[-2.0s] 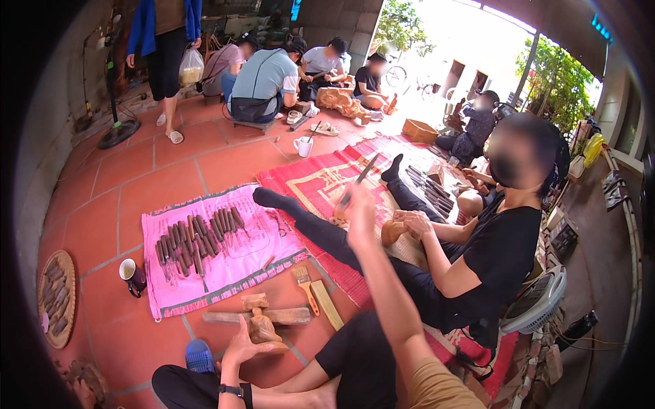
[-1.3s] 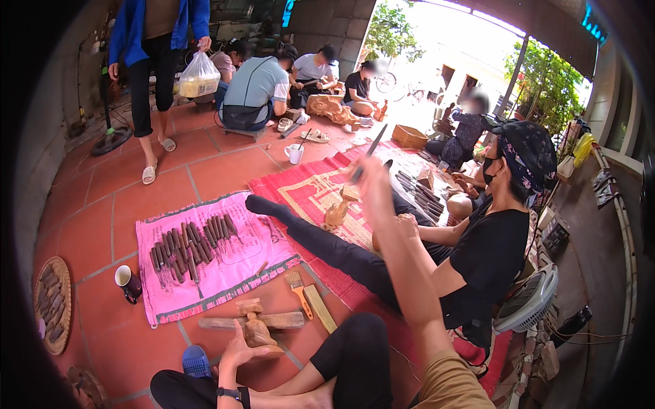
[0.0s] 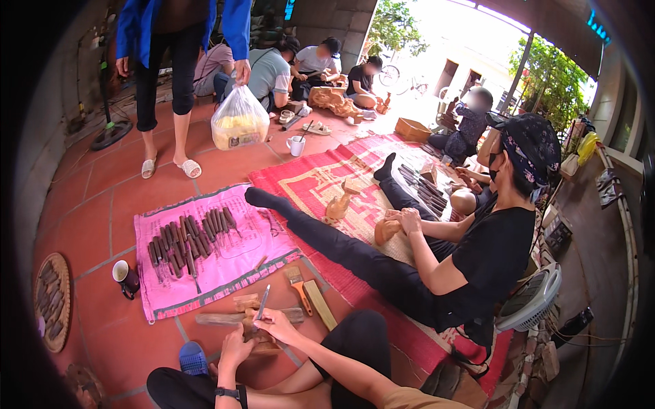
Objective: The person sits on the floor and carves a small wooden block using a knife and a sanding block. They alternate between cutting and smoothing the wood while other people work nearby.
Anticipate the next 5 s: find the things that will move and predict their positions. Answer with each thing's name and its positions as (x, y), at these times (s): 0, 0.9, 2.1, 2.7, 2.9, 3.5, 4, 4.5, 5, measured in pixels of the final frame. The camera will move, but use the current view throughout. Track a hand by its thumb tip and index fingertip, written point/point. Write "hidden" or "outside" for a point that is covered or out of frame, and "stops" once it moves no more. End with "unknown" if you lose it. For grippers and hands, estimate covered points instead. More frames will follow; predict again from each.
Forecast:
thin metal carving knife: (262, 305) (263, 305) (285, 298) (279, 317) (282, 325) (280, 326) (274, 323) (272, 320) (264, 321)
left hand: (259, 341)/(239, 323) (256, 337)/(239, 320) (261, 346)/(243, 339) (265, 361)/(237, 343) (265, 352)/(237, 330) (262, 361)/(242, 352) (271, 378)/(271, 370) (275, 377)/(275, 374) (284, 376)/(282, 372)
right hand: (255, 322)/(254, 320) (257, 323)/(253, 317) (263, 308)/(266, 308) (266, 324)/(268, 323) (264, 332)/(266, 332) (264, 332)/(269, 331) (261, 329)/(265, 329) (260, 326)/(263, 327) (254, 328)/(258, 327)

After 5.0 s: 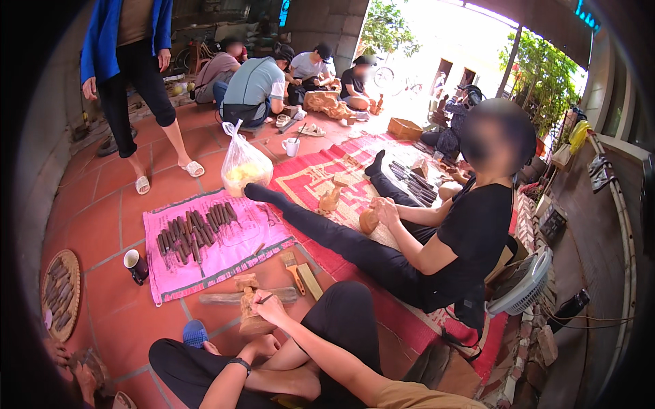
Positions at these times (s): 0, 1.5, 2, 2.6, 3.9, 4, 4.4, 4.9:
thin metal carving knife: (263, 299) (276, 291) (275, 292) (288, 287) (288, 289) (299, 278) (307, 275) (306, 270)
left hand: (282, 355)/(280, 352) (265, 320)/(241, 297) (256, 316)/(243, 299) (257, 316)/(244, 297) (262, 327)/(241, 302) stops
right hand: (254, 306)/(257, 304) (260, 297)/(261, 295) (260, 299)/(260, 297) (266, 296)/(267, 294) (270, 295)/(271, 295) (283, 275)/(283, 278) (304, 277)/(313, 267) (303, 273)/(312, 267)

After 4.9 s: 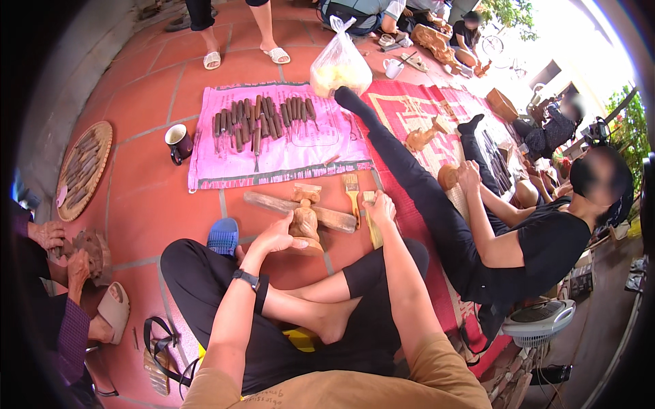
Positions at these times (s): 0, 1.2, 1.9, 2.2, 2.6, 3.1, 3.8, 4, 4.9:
thin metal carving knife: (368, 201) (317, 157) stops
flat yellowish wooden mallet: (374, 220) (374, 220) (374, 220) (374, 220) (374, 220) (374, 220) (374, 220) (374, 220) (382, 199)
left hand: (305, 247)/(288, 211) (307, 250)/(290, 215) (264, 184)/(275, 183) (235, 191)/(244, 177) (224, 191)/(237, 189) (222, 192)/(241, 180) (245, 182)/(246, 168) (241, 186)/(239, 179) (254, 166)/(248, 165)
right hand: (363, 203)/(375, 201) (313, 163)/(314, 162) (290, 166)/(289, 163) (244, 193)/(244, 177) (233, 200)/(227, 188) (235, 194)/(223, 187) (266, 173)/(254, 167) (287, 174)/(275, 159) (374, 209)/(386, 199)

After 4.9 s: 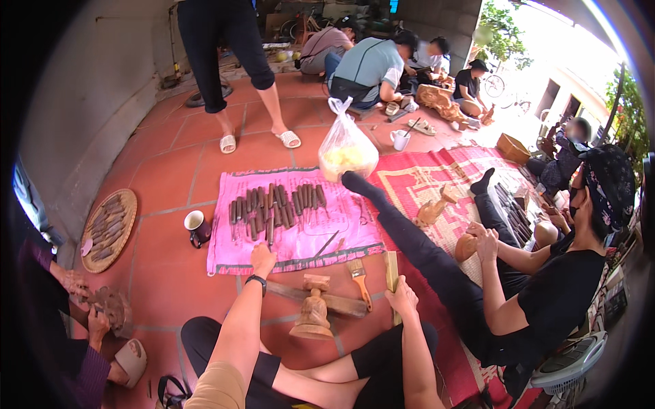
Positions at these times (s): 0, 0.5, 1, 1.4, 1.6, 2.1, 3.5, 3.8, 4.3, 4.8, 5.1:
flat yellowish wooden mallet: (393, 281) (390, 263) (396, 245) (380, 268) (347, 278) (350, 277) (361, 289) (364, 285) (368, 294) (364, 292) (366, 285)
long dark-handled chisel: (270, 231) (251, 240) (271, 265) (295, 301) (299, 300) (313, 306) (310, 316) (314, 318) (324, 317) (308, 313) (314, 316)
left hand: (269, 253)/(264, 251) (265, 255)/(262, 255) (284, 289)/(282, 278) (305, 312)/(298, 303) (308, 314)/(302, 302) (309, 320)/(310, 297) (309, 320)/(306, 301) (310, 321)/(308, 307) (314, 323)/(314, 305) (309, 318)/(303, 311) (309, 322)/(308, 306)
right hand: (386, 292)/(398, 281) (389, 269)/(396, 258) (378, 266)/(380, 265) (365, 284)/(366, 280) (363, 294)/(361, 282) (361, 298)/(366, 280) (379, 296)/(376, 287) (376, 296)/(375, 287) (374, 296)/(376, 291) (376, 296)/(377, 287) (367, 300)/(367, 288)

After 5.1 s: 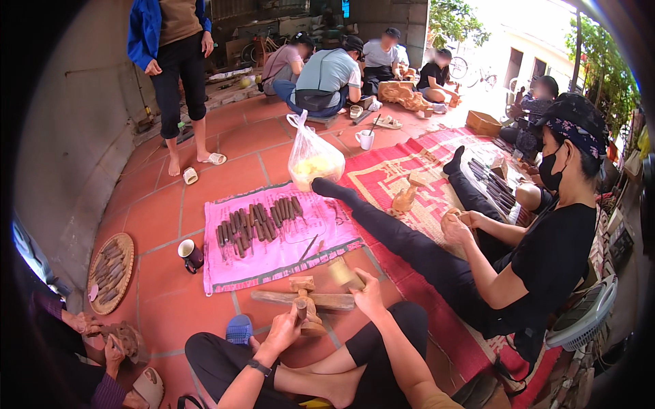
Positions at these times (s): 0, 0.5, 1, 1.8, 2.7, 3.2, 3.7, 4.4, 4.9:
flat yellowish wooden mallet: (347, 276) (337, 290) (340, 276) (335, 281) (335, 283) (338, 290) (336, 290) (336, 289) (340, 278)
long dark-handled chisel: (301, 311) (287, 308) (296, 313) (287, 310) (288, 311) (297, 313) (284, 306) (300, 310) (284, 305)

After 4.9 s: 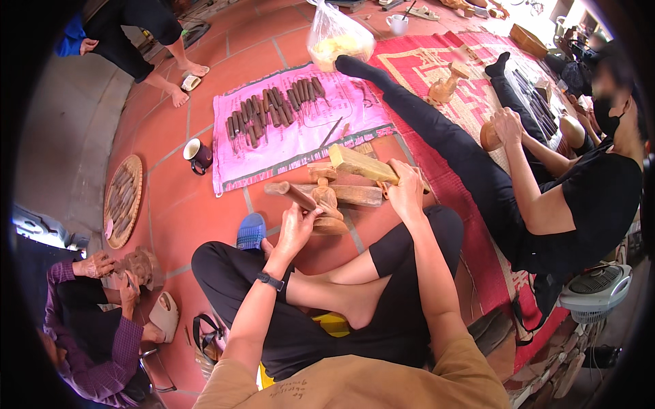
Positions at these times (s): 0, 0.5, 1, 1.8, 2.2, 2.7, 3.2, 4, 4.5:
flat yellowish wooden mallet: (368, 167) (390, 161) (366, 179) (372, 180) (369, 176) (368, 176) (361, 181) (361, 174) (364, 172)
long dark-handled chisel: (301, 198) (326, 204) (306, 195) (331, 204) (293, 192) (304, 195) (315, 203) (312, 198) (282, 200)
left hand: (318, 209)/(311, 202) (326, 214)/(323, 204) (319, 208)/(313, 199) (333, 214)/(333, 205) (307, 200)/(300, 194) (316, 210)/(309, 199) (318, 211)/(310, 197) (317, 212)/(311, 200) (306, 201)/(298, 196)

